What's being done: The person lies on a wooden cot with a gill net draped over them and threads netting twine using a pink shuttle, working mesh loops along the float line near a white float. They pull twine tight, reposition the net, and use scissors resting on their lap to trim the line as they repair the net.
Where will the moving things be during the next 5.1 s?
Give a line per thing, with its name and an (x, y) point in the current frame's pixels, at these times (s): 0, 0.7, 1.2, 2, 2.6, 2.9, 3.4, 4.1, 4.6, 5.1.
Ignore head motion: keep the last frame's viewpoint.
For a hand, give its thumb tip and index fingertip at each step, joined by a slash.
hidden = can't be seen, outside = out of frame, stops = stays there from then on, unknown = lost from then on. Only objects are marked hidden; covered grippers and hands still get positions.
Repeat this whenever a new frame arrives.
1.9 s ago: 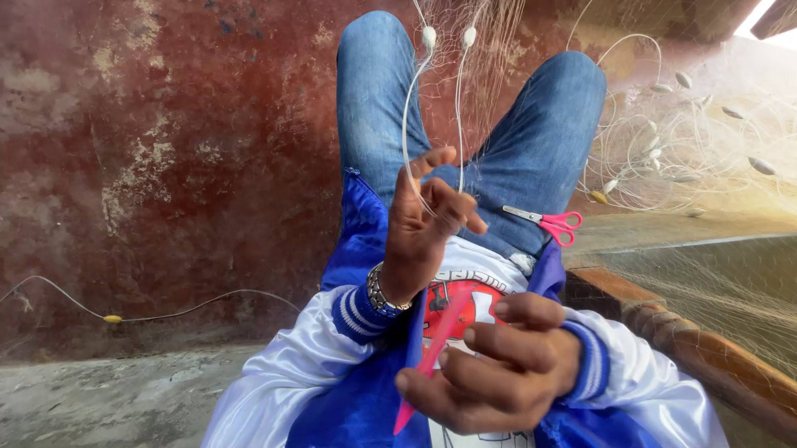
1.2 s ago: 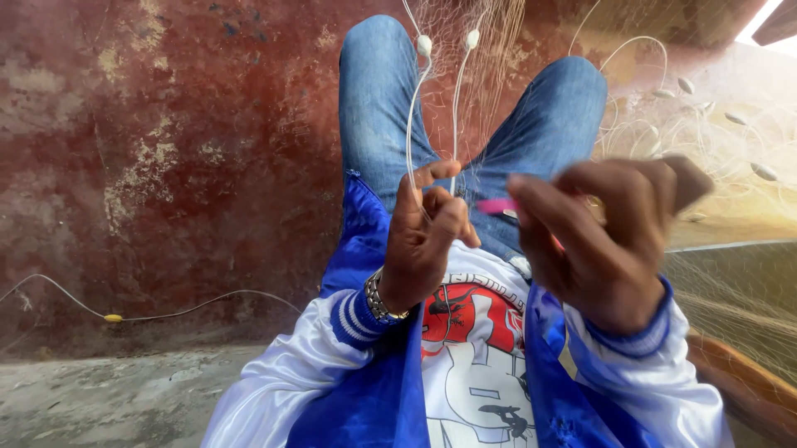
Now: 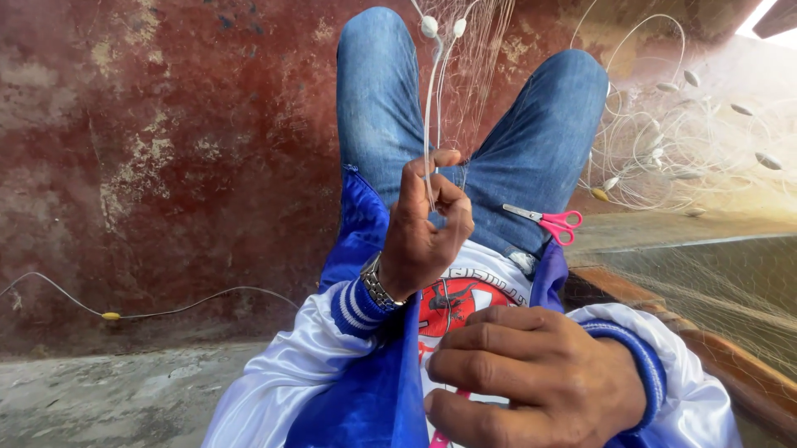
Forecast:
pink netting shuttle: (450, 417) (482, 156) (467, 193) (496, 188) (421, 279) (398, 293) (356, 351) (358, 379) (439, 344) (472, 168)
left hand: (458, 200)/(454, 160) (436, 180)/(451, 168) (433, 177)/(448, 163) (434, 178)/(447, 162) (443, 195)/(441, 151) (448, 192)/(439, 154) (457, 188)/(432, 152) (453, 182)/(433, 164) (443, 171)/(445, 173) (417, 162)/(439, 184)
right hand: (477, 431)/(434, 410) (496, 147)/(492, 149) (472, 189)/(472, 183) (498, 182)/(505, 180) (445, 266)/(431, 259) (404, 296)/(384, 293) (351, 341)/(339, 346) (354, 372)/(337, 377) (473, 339)/(413, 314) (484, 164)/(475, 155)

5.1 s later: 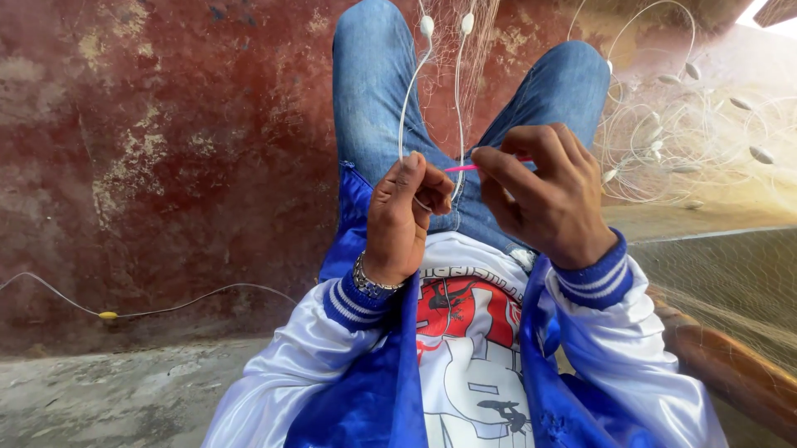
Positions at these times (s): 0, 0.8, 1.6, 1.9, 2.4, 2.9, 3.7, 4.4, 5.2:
pink netting shuttle: (473, 167) (607, 366) (602, 343) (490, 196) (450, 192) (620, 379) (491, 191) (461, 223) (479, 235)
pink-handled scissors: (568, 219) (568, 219) (568, 219) (568, 219) (568, 219) (568, 219) (568, 219) (545, 203) (523, 187)
gill net with white float line: (431, 197) (430, 180) (433, 181) (437, 187) (441, 174) (436, 182) (435, 181) (436, 180) (447, 188)
left hand: (417, 160)/(439, 182) (436, 173)/(452, 191) (479, 204)/(463, 190) (433, 173)/(454, 198) (442, 175)/(461, 191) (437, 169)/(453, 195) (457, 187)/(461, 170) (444, 186)/(451, 188) (468, 210)/(467, 210)
right hand: (486, 162)/(476, 153) (598, 360)/(571, 336) (595, 349)/(568, 331) (500, 196)/(492, 181) (463, 200)/(455, 175) (625, 379)/(602, 360) (500, 202)/(491, 197) (512, 216)/(522, 197) (515, 193)/(507, 186)

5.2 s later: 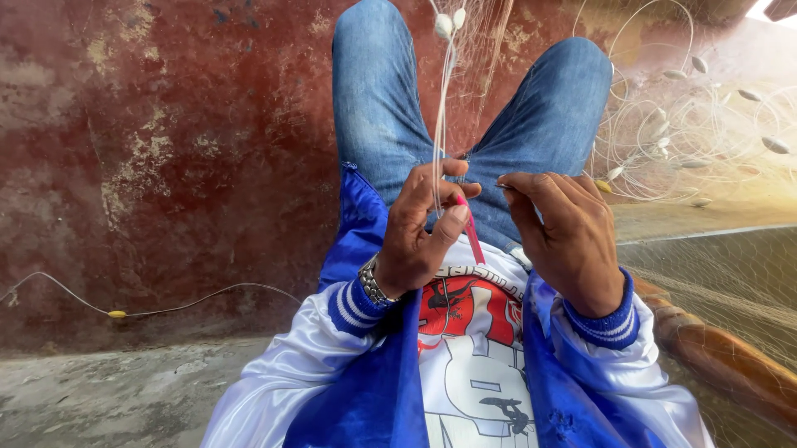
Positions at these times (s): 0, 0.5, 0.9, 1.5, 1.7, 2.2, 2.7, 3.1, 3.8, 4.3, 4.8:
pink netting shuttle: (472, 233) (464, 228) (462, 228) (461, 229) (461, 228) (463, 228) (463, 227) (441, 201) (441, 192) (504, 163) (548, 176)
pink-handled scissors: (508, 184) (517, 193) (513, 190) (506, 188) (506, 189) (509, 194) (510, 195) (510, 210) (503, 207) stops
gill net with white float line: (441, 187) (437, 184) (436, 185) (435, 182) (435, 182) (436, 182) (435, 183) (413, 172) (422, 187) (429, 178) (474, 177)
left hand: (461, 208)/(461, 208) (452, 199)/(456, 198) (453, 200)/(455, 200) (452, 199)/(454, 202) (454, 200)/(455, 203) (452, 200)/(454, 203) (453, 199)/(455, 200) (418, 177)/(422, 176) (416, 163)/(424, 164) (421, 158)/(434, 163) (401, 139)/(421, 139)
right hand: (509, 191)/(500, 184) (499, 186)/(502, 168) (494, 183)/(498, 168) (482, 178)/(484, 164) (484, 178)/(486, 167) (479, 181)/(482, 169) (485, 185)/(483, 171) (479, 206)/(485, 195) (465, 193)/(464, 179) (491, 180)/(494, 169) (548, 161)/(533, 156)

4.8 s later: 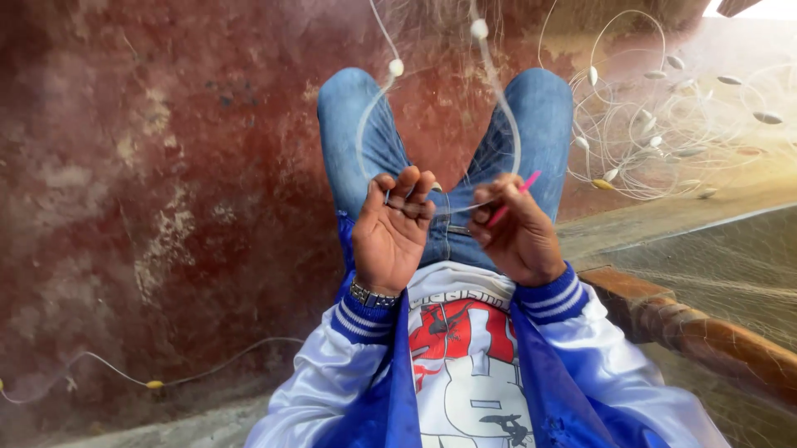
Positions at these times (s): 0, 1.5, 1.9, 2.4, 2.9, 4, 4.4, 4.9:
pink netting shuttle: (513, 199) (620, 181) (631, 191) (619, 191) (610, 191) (596, 194) (600, 195) (605, 197)
gill net with white float line: (446, 210) (460, 184) (463, 196) (444, 182) (457, 206) (440, 195) (435, 185) (445, 213)
left hand: (376, 188)/(391, 186) (378, 148)/(374, 151) (389, 153)/(408, 159) (349, 148)/(362, 150) (351, 145)/(362, 151) (352, 155)/(350, 160) (357, 155)/(343, 161) (385, 169)/(366, 172)
right hand: (510, 186)/(497, 184) (635, 155)/(630, 160) (647, 164)/(643, 169) (632, 164)/(628, 170) (621, 170)/(614, 171) (602, 170)/(599, 174) (606, 173)/(603, 176) (609, 175)/(607, 178)

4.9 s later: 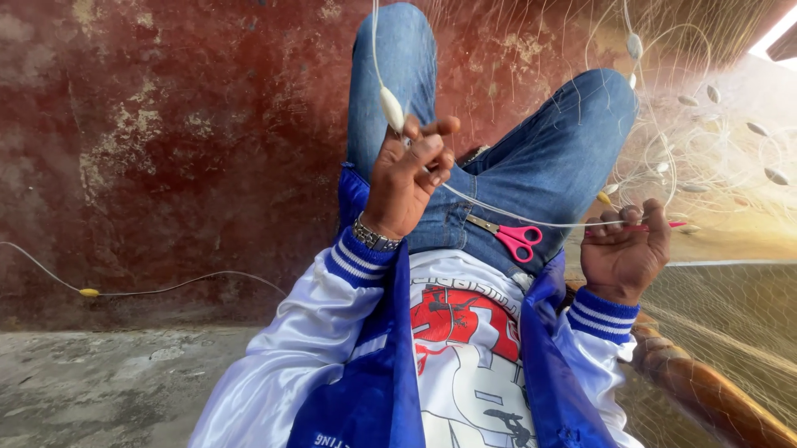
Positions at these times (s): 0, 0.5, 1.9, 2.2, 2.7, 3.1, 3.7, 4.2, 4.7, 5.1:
pink netting shuttle: (641, 228) (625, 222) (686, 194) (701, 198) (541, 208) (575, 195) (559, 204) (552, 202) (511, 193) (494, 205)
gill net with white float line: (479, 204) (454, 193) (475, 189) (478, 187) (481, 185) (480, 185) (481, 181) (481, 181) (479, 181) (474, 178)
left hand: (437, 143)/(414, 140) (462, 165)/(429, 153) (483, 185)/(449, 177) (484, 187)/(450, 176) (478, 186)/(444, 177) (464, 178)/(439, 176) (476, 180)/(440, 174) (477, 185)/(441, 176) (478, 195)/(442, 185) (492, 198)/(454, 189)
right hand: (654, 207)/(651, 210) (646, 200)/(639, 192) (753, 184)/(699, 183) (719, 191)/(672, 195) (500, 189)/(504, 182) (532, 184)/(534, 179) (517, 192)/(518, 186) (511, 193)/(512, 185) (503, 191)/(503, 183) (490, 219)/(484, 200)

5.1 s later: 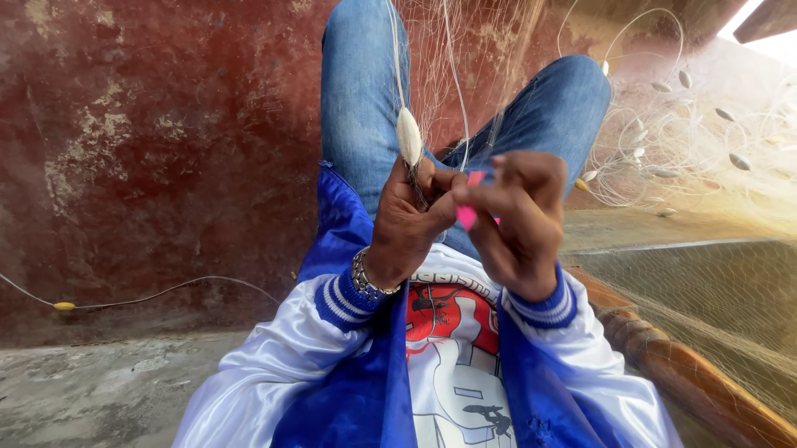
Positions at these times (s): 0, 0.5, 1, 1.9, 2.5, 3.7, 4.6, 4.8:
pink netting shuttle: (471, 199) (476, 241) (581, 304) (485, 196) (493, 199) (496, 199) (497, 189) (533, 229)
left hand: (469, 192)/(431, 183) (457, 187)/(422, 182) (459, 186)/(419, 186) (460, 186)/(423, 182) (455, 181)/(417, 180) (459, 181)/(421, 181) (464, 185)/(426, 182) (464, 187)/(427, 185)
right hand: (467, 214)/(460, 194) (486, 237)/(469, 234) (589, 333)/(595, 327) (498, 204)/(483, 179) (491, 198)/(487, 185) (491, 195)/(490, 178) (505, 205)/(503, 165) (550, 259)/(523, 228)

